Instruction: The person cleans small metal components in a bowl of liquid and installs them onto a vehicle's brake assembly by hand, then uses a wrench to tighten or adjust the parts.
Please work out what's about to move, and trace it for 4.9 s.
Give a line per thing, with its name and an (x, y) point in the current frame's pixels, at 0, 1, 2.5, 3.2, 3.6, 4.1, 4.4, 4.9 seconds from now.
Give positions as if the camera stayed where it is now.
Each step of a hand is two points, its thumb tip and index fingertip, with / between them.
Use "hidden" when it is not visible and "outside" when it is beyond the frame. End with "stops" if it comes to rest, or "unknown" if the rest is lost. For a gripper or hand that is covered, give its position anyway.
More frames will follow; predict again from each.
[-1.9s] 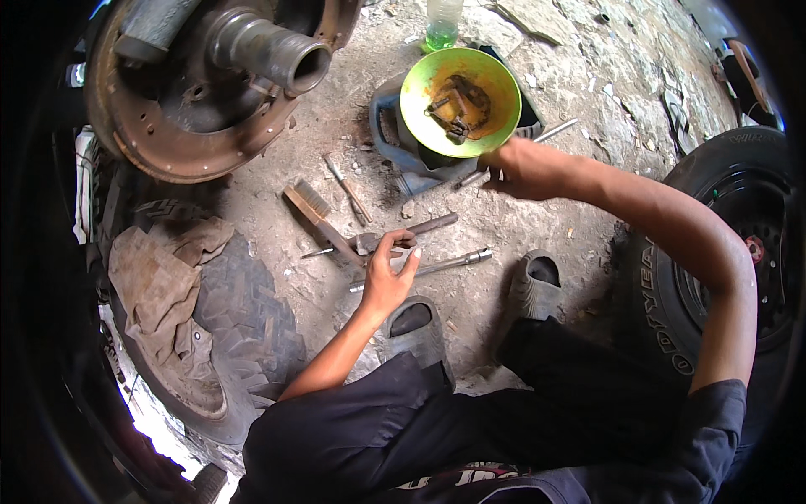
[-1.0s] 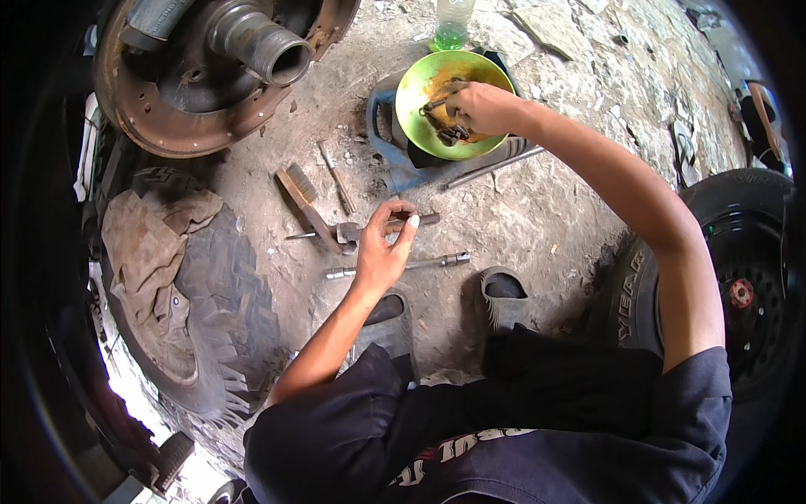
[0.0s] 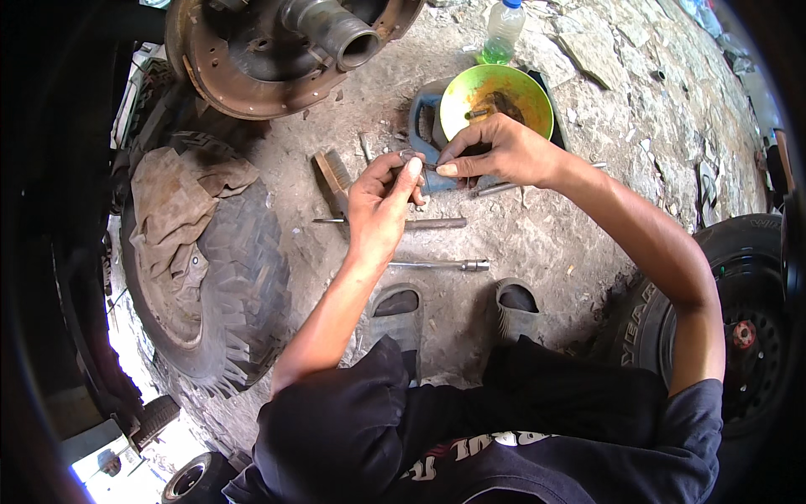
flat metal locking plate with two ring ends: (428, 165) (438, 146) (425, 122) (443, 93) (441, 89) (429, 119) (431, 121) (424, 133)
left hand: (414, 167)/(417, 155) (416, 178)/(414, 163) (417, 119)/(413, 118) (396, 108)/(412, 115) (400, 114)/(413, 116) (369, 112)/(385, 105) (364, 120)/(381, 104) (397, 106)/(378, 92)
right hand: (447, 164)/(449, 167) (462, 110)/(453, 121) (447, 108)/(446, 101) (453, 73)/(456, 81) (452, 70)/(454, 79) (475, 135)/(460, 124) (485, 144)/(467, 133) (452, 125)/(445, 120)

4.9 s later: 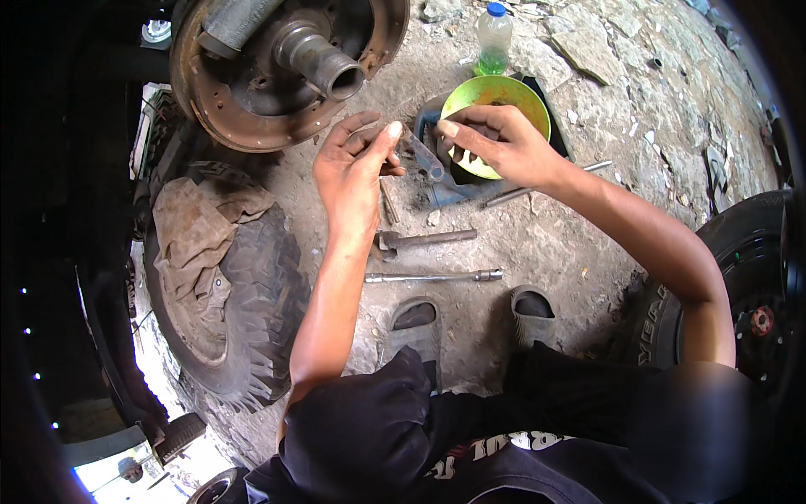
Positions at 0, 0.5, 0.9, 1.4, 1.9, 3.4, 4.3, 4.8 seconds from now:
flat metal locking plate with two ring ends: (421, 152) (420, 116) (366, 60) (336, 34) (332, 31) hidden hidden hidden
left hand: (394, 128)/(377, 116) (410, 130)/(406, 127) (361, 81)/(352, 80) (340, 58)/(328, 61) (367, 92)/(328, 64) (305, 92)/(354, 71) (305, 71)/(352, 65) (314, 81)/(347, 55)
right hand: (447, 141)/(443, 137) (423, 109)/(422, 113) (364, 57)/(372, 59) (346, 40)/(349, 32) (351, 34)/(352, 26) (431, 60)/(446, 51) (485, 135)/(484, 133) (479, 123)/(481, 120)

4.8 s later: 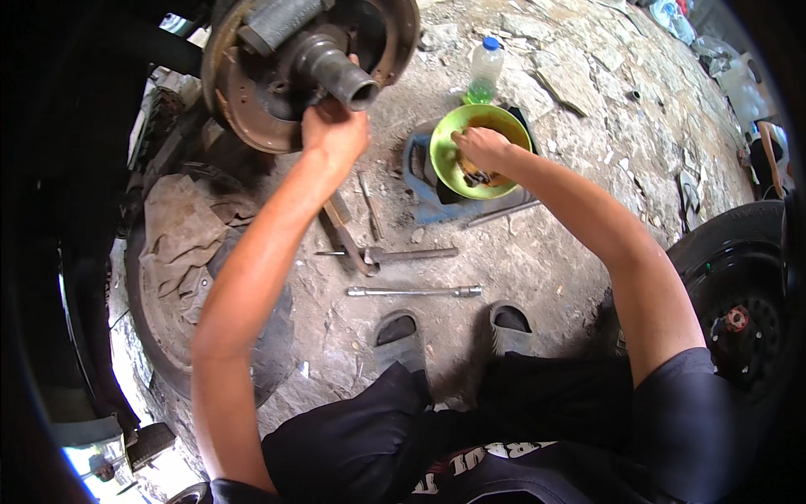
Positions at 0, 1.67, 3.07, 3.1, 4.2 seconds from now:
left hand: (320, 94)/(353, 73) (332, 97)/(344, 80) (368, 120)/(358, 105) (365, 116)/(355, 102) (368, 123)/(358, 118)
right hand: (466, 148)/(468, 145) (380, 40)/(388, 40) (369, 37)/(384, 42) (364, 37)/(379, 40) (361, 30)/(384, 50)

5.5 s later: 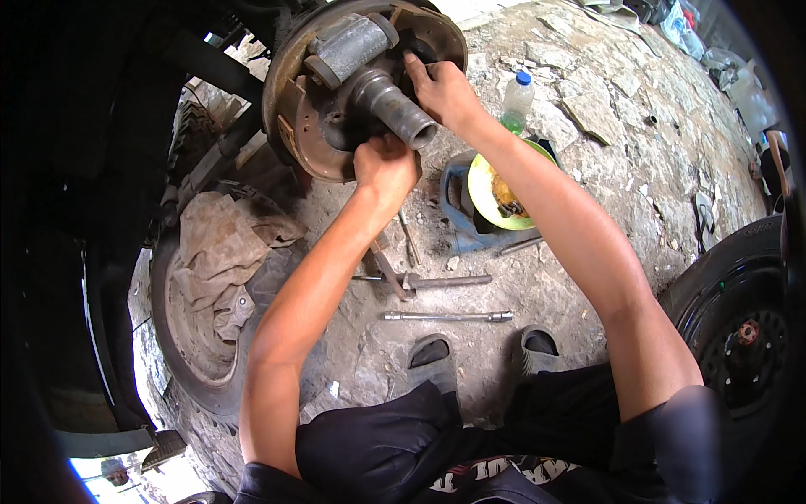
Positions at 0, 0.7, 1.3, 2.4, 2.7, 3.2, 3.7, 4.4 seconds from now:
right hand: (404, 57)/(421, 88) (406, 63)/(426, 87) (406, 62)/(425, 84) (403, 63)/(423, 74) (405, 77)/(430, 77) (405, 59)/(413, 80) (403, 60)/(407, 78) (408, 55)/(409, 84)

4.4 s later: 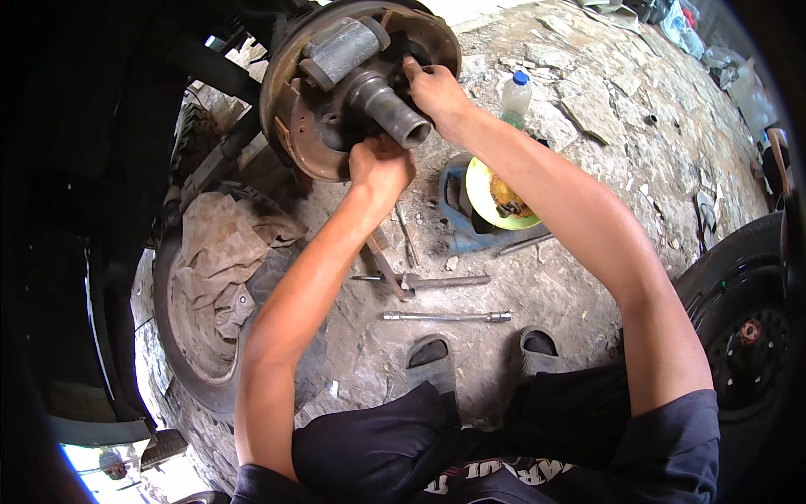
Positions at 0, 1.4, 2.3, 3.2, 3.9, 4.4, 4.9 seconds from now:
short dark hex bolt: hidden hidden hidden (436, 114) (408, 130) (403, 129) (407, 135)
left hand: (400, 156)/(388, 155) (404, 152)/(382, 142) (437, 240)/(431, 233) (400, 143)/(395, 136) (401, 132)/(387, 111) (394, 133)/(377, 106) (390, 144)/(388, 106)
right hand: (405, 58)/(407, 86) (489, 153)/(505, 149) (519, 207)/(514, 197) (438, 115)/(441, 113) (411, 133)/(406, 95) (402, 137)/(396, 97) (409, 145)/(398, 98)

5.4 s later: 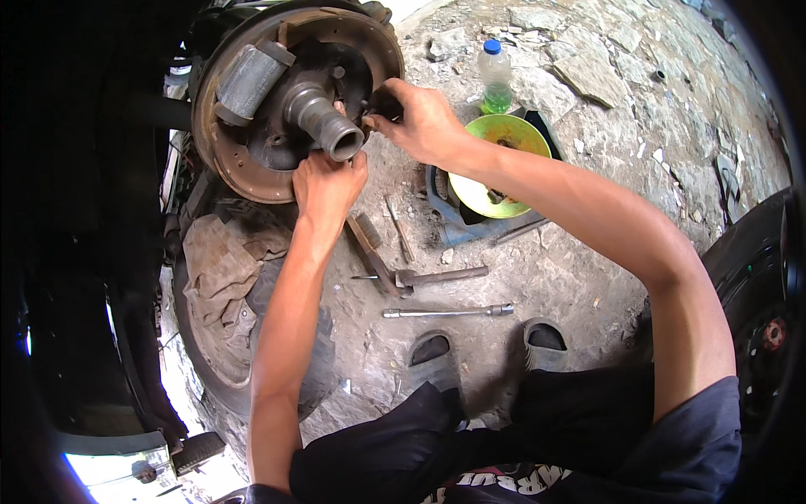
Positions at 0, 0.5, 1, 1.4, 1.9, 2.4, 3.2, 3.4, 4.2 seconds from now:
short dark hex bolt: (368, 115) (348, 106) (347, 109) (346, 107) (342, 106) (343, 104) (346, 106) (343, 104) hidden
left hand: (351, 150)/(342, 105) (351, 153)/(341, 103) (353, 151)/(342, 108) (353, 152)/(341, 111) (353, 154)/(339, 158) (351, 155)/(339, 152) (352, 153)/(342, 151) (350, 154)/(339, 152) (281, 183)/(275, 144)
right hand: (375, 118)/(379, 98) (357, 113)/(357, 94) (356, 116)/(356, 103) (356, 113)/(356, 101) (340, 111)/(358, 106) (341, 108)/(357, 109) (345, 109)/(360, 103) (342, 108)/(362, 103) (344, 112)/(361, 97)

